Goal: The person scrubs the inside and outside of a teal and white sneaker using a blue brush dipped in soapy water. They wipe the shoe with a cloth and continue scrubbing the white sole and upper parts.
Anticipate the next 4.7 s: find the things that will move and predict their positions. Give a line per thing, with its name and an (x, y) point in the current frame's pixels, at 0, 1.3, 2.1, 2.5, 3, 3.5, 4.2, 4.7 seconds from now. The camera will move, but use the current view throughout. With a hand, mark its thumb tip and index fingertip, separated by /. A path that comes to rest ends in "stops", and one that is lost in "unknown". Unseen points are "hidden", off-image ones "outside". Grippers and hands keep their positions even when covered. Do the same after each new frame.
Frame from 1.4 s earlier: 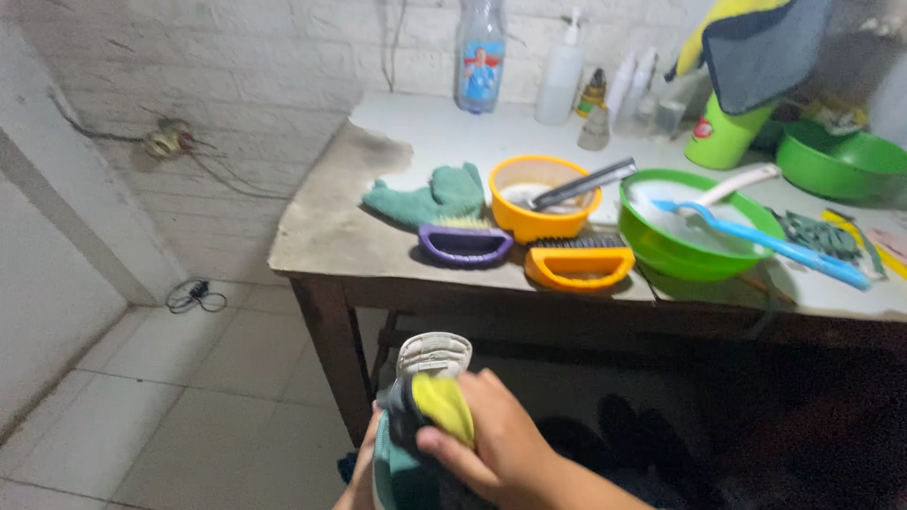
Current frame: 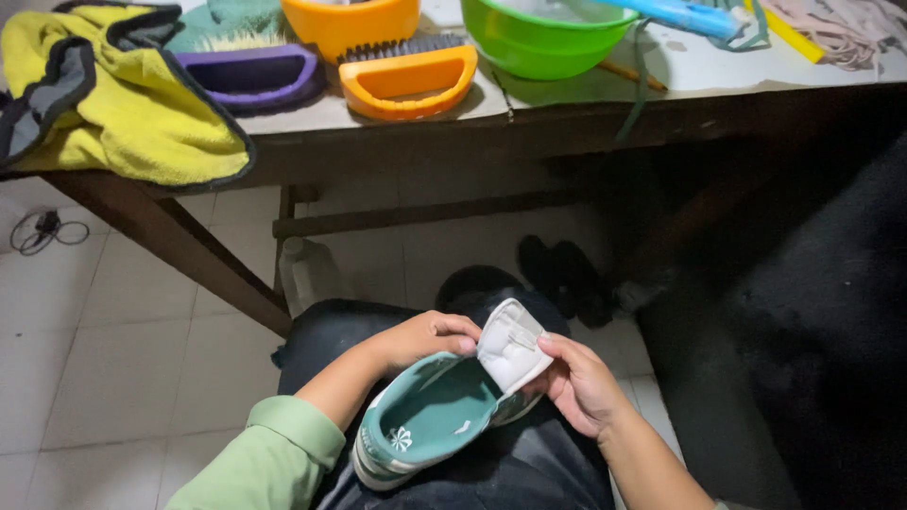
teal and white sneaker: (446, 404) (465, 285) (499, 299) (480, 326) (429, 408) (435, 424) stops
blue long-handled brush: (680, 13) (605, 10) outside (701, 5) (591, 306) (574, 347) (624, 332) (600, 331)
left hand: (474, 348)/(485, 347) (467, 237)/(468, 260) (488, 286)/(477, 307) (484, 298)/(464, 310) (492, 337)/(486, 342) (501, 348)/(494, 345) (502, 349)/(489, 354) (495, 336)/(497, 352)
right hand: (541, 340)/(519, 339) outside outside outside (562, 308)/(540, 290) (504, 370)/(545, 374) (564, 335)/(588, 345) (547, 332)/(567, 343)

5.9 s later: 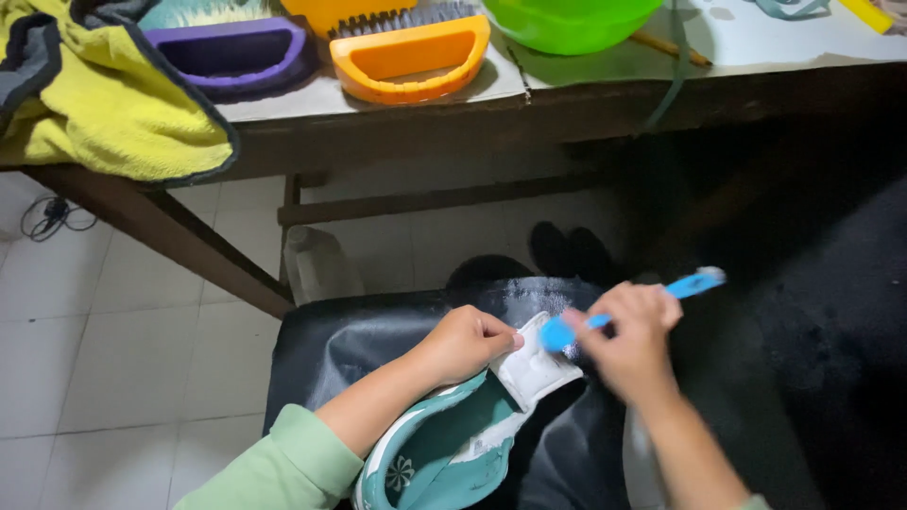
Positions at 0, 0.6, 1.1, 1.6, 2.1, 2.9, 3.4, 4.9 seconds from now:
blue long-handled brush: (632, 306) (613, 305) (626, 290) (575, 311) (600, 321) (663, 297) (613, 318) (564, 325)
right hand: (568, 318)/(593, 328) (542, 331)/(571, 334) (560, 306)/(585, 311) (519, 340)/(546, 335) (518, 361)/(552, 357) (570, 326)/(600, 332) (536, 357)/(563, 354) (494, 369)/(528, 361)

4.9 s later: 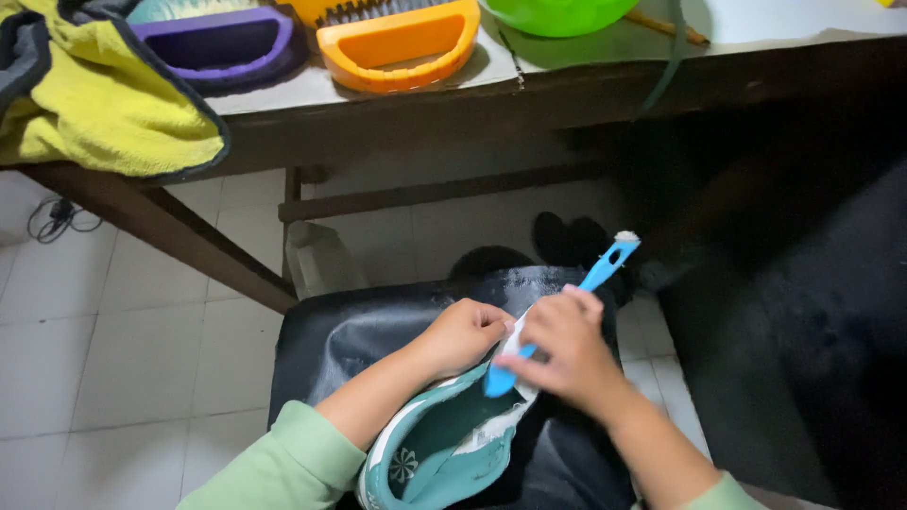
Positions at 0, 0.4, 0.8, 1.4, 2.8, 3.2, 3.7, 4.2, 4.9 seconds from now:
blue long-handled brush: (561, 313) (597, 287) (624, 282) (631, 287) (630, 322) (632, 311) (627, 299) (568, 319) (591, 294)
right hand: (493, 360)/(527, 350) (535, 305)/(562, 309) (545, 301)/(576, 305) (554, 299)/(583, 307) (568, 325)/(590, 338) (568, 310)/(590, 324) (560, 301)/(581, 311) (499, 356)/(532, 350) (533, 310)/(560, 312)

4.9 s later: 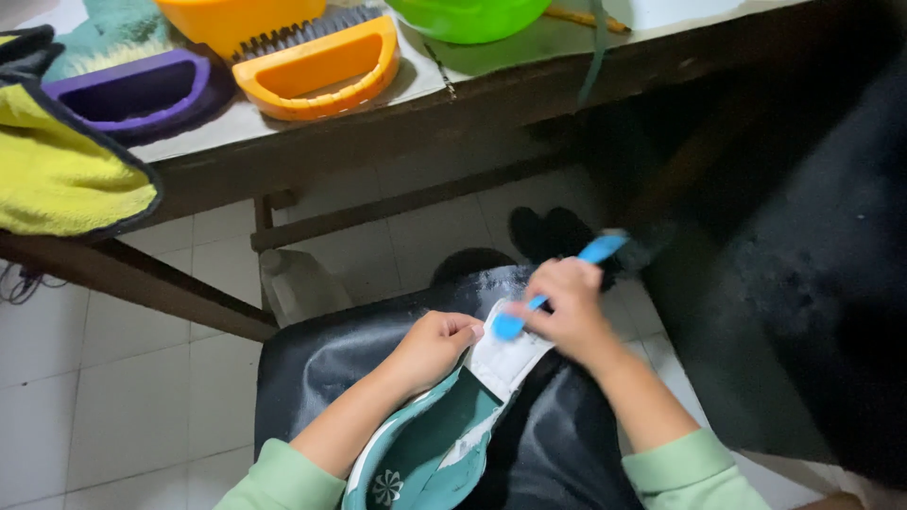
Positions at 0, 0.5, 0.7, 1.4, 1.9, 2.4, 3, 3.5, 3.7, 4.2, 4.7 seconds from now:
teal and white sneaker: (434, 432) (433, 432) (434, 429) (434, 431) (434, 432) (427, 436) (430, 428) (434, 343) (430, 302) (434, 294) (428, 406)
blue long-handled brush: (560, 285) (534, 307) (588, 273) (547, 308) (615, 300) (599, 312) (614, 309) (598, 196) (649, 8) outside outside
left hand: (475, 328)/(491, 333) (478, 326)/(494, 331) (479, 328)/(494, 335) (478, 323)/(493, 332) (496, 344)/(494, 338) (492, 358)/(497, 351) (496, 348)/(495, 342) (461, 237)/(465, 229) (459, 180)/(472, 181) (460, 199)/(475, 205) (498, 326)/(504, 320)
right hand: (505, 308)/(533, 306) (473, 357)/(506, 344) (517, 293)/(547, 294) (479, 359)/(513, 347) (555, 308)/(583, 324) (539, 325)/(564, 331) (543, 305)/(570, 315) (515, 212)/(514, 203) (529, 14)/outside outside outside

